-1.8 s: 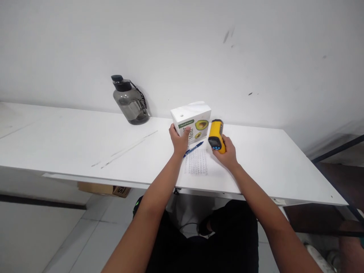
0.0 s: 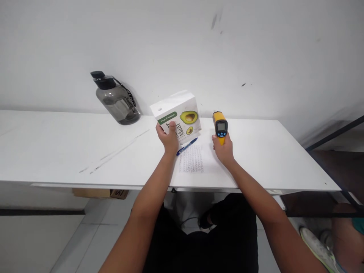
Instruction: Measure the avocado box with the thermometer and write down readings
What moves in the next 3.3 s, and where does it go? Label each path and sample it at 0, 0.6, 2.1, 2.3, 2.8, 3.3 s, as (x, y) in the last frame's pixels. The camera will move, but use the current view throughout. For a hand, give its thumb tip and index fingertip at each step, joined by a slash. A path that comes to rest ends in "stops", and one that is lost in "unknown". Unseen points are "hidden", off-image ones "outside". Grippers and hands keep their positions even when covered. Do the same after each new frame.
right hand: (213, 136)/(215, 131) (213, 135)/(215, 131) (211, 135)/(214, 130) (210, 134)/(218, 127) (221, 136)/(228, 130) (221, 136)/(229, 130)

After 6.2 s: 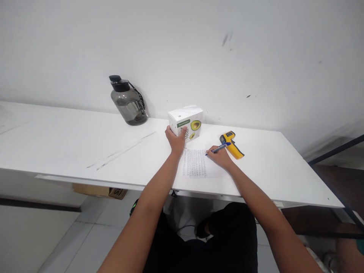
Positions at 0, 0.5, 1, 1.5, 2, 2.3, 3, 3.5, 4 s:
right hand: (207, 152)/(209, 155) (207, 152)/(209, 155) (207, 152)/(209, 156) (207, 152)/(209, 155) (208, 151)/(210, 155) (208, 151)/(210, 154) (209, 151)/(211, 154) (208, 148)/(210, 151) (209, 148)/(208, 146)

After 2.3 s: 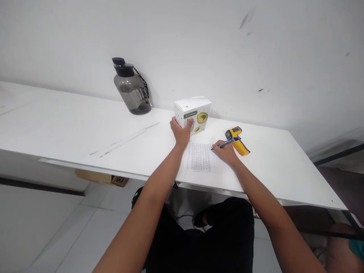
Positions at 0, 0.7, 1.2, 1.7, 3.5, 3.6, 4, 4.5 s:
white avocado box: (193, 116) (193, 116) (193, 115) (192, 116) (192, 116) (192, 116) (200, 119) (203, 121)
yellow infrared thermometer: (237, 140) (237, 140) (237, 140) (237, 140) (240, 128) (229, 129) (214, 137) (215, 138)
blue pen: (225, 143) (225, 143) (229, 141) (223, 148) (202, 147) stops
left hand: (192, 118)/(178, 116) (192, 118)/(178, 116) (192, 119)/(178, 117) (192, 119)/(178, 117) (189, 118)/(178, 117) (189, 117)/(179, 117) (194, 120)/(185, 117) (197, 122)/(188, 118)
right hand: (213, 146)/(214, 149) (214, 146)/(216, 149) (214, 142)/(215, 145) (214, 143)/(213, 141) (238, 132)/(234, 131) (229, 136)/(225, 132) (218, 146)/(213, 139) (219, 146)/(214, 140)

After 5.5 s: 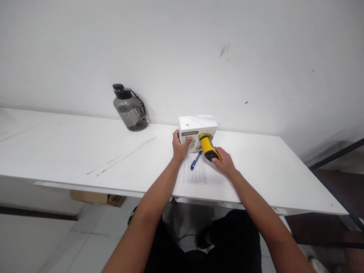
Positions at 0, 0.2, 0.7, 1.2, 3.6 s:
white avocado box: (197, 133) (197, 132) (186, 129) stops
yellow infrared thermometer: (209, 149) (208, 148) (219, 142) (221, 142) (223, 142)
left hand: (191, 136)/(182, 131) (191, 135)/(181, 131) (184, 132)/(172, 130) stops
right hand: (212, 158)/(209, 151) (212, 158)/(209, 151) (226, 145)/(217, 147) (229, 143)/(219, 151) (220, 146)/(227, 143)

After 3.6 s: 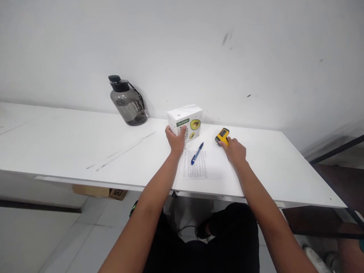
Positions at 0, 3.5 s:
blue pen: (197, 153) (218, 153)
right hand: (220, 141)/(227, 138) (206, 151)/(209, 158)

